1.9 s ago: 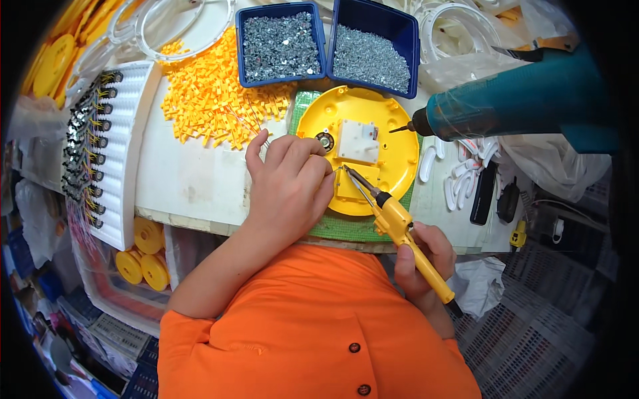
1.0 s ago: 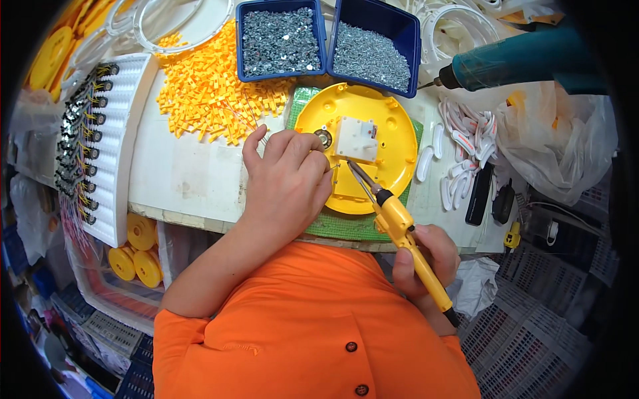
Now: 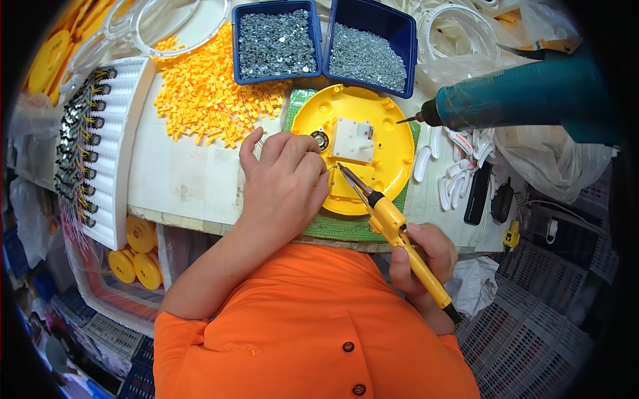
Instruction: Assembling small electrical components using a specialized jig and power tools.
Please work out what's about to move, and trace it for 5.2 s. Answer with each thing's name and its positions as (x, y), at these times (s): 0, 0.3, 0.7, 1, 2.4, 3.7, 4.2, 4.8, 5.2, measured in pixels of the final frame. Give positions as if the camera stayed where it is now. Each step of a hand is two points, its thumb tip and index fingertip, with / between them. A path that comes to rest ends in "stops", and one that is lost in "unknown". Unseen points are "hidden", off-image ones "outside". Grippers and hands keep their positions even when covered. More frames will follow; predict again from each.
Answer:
yellow soldering iron: (389, 219) (395, 220) (407, 217) (412, 222) (419, 237) (406, 240) (411, 241) (425, 231) (428, 227)
right hand: (395, 252)/(411, 228) (399, 253)/(417, 228) (412, 253)/(432, 226) (415, 257)/(435, 231) (419, 261)/(437, 245) (405, 266)/(424, 251) (409, 267)/(427, 250) (425, 262)/(445, 241) (428, 262)/(446, 237)

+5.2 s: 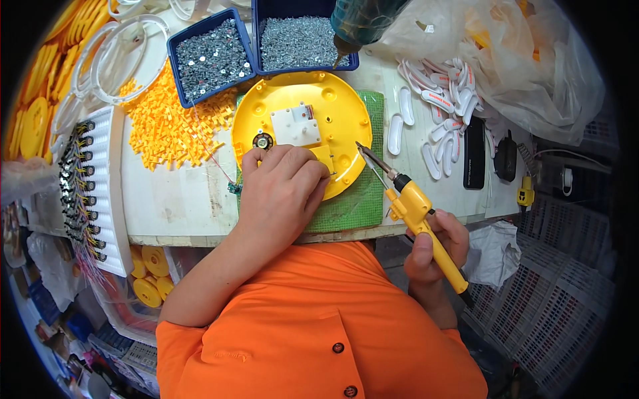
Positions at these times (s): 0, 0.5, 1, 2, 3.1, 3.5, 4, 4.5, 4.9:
yellow soldering iron: (413, 203) (392, 117) (390, 148) (356, 175) (356, 174) (397, 157) (385, 161) (369, 166) (361, 166)
round yellow base with white gearbox: (302, 136) (305, 138) (301, 164) (302, 163) (302, 163) (301, 168) stops
small green circuit board with wires: (235, 188) (235, 186) (216, 205) hidden hidden hidden hidden hidden hidden
left hand: (322, 182)/(319, 176) (208, 191)/(217, 180) (221, 164)/(222, 158) (297, 145)/(285, 144) (300, 142)/(285, 143) (295, 151)/(283, 150) (294, 155)/(283, 154) (287, 165)/(280, 158) (289, 164)/(285, 161)
right hand: (419, 242)/(437, 211) (360, 159)/(375, 129) (363, 190)/(379, 167) (394, 206)/(402, 168) (397, 216)/(404, 178) (440, 185)/(431, 156) (430, 178)/(419, 158) (417, 183)/(405, 167) (413, 184)/(401, 169)

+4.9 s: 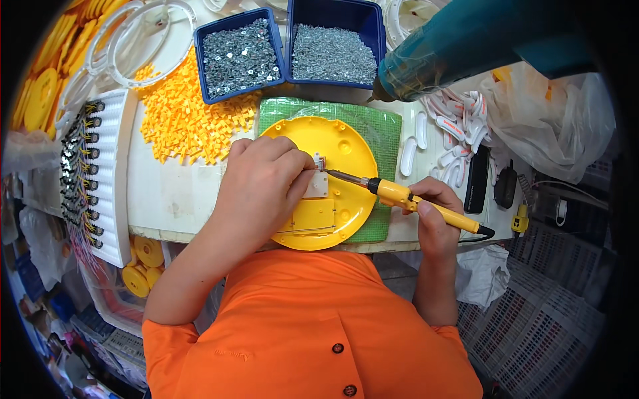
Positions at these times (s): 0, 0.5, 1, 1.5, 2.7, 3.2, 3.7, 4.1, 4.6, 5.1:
yellow soldering iron: (395, 195) (394, 196) (403, 191) (529, 249) (533, 221) stops
small green circuit board with wires: hidden hidden hidden hidden hidden (251, 202) (266, 188) (267, 194) (264, 195) (262, 187)
small yellow plastic switch cap: hidden hidden hidden hidden hidden hidden (261, 180) (261, 199) (258, 193) (254, 186)
left hand: (306, 173)/(302, 170) (311, 172)/(302, 174) (309, 171)/(301, 172) (292, 172)/(288, 170) (180, 149)/(179, 140) (236, 147)/(235, 141) (253, 184)/(254, 179) (258, 202)/(259, 184) (248, 200)/(249, 178) (252, 187)/(252, 165)
right hand: (420, 205)/(410, 190) (419, 207)/(408, 191) (427, 207)/(416, 188) (529, 260)/(529, 251) (261, 232)/(243, 210) (266, 214)/(257, 198) (276, 197)/(263, 177) (275, 208)/(259, 169) (273, 206)/(263, 185) (302, 185)/(296, 149)

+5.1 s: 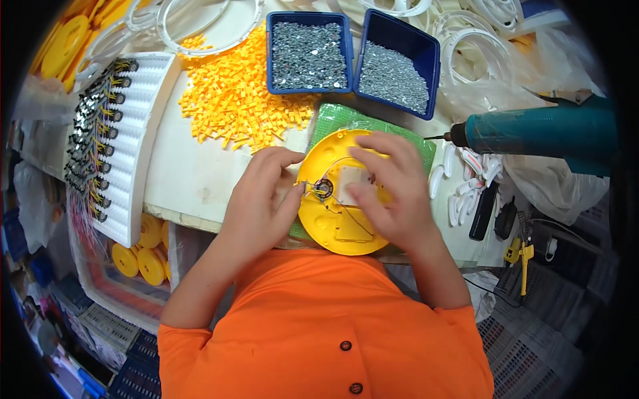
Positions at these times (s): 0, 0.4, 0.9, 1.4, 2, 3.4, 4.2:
white curved plastic insert: (435, 182) (435, 182) (448, 156) (361, 128) (372, 132) stops
left hand: (297, 186)/(302, 164) (287, 189)/(313, 178) (319, 206)/(321, 167) (331, 211)/(326, 172) (322, 211)/(320, 173) (303, 199)/(306, 171) (306, 199)/(311, 172)
right hand: (351, 194)/(354, 159) (439, 185)/(443, 183) (442, 151)/(442, 146) (380, 140)/(370, 121) (405, 149)/(406, 131) (518, 50)/(516, 37) (523, 120)/(526, 121)

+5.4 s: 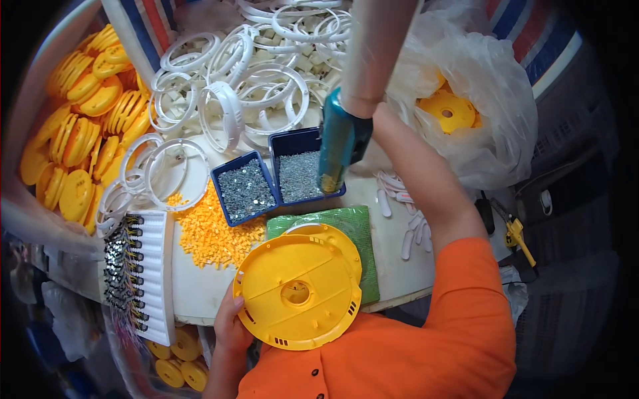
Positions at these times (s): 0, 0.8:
left hand: (239, 298)/(255, 266) (248, 288)/(268, 262)
right hand: (347, 100)/(341, 97) (431, 38)/(443, 42)

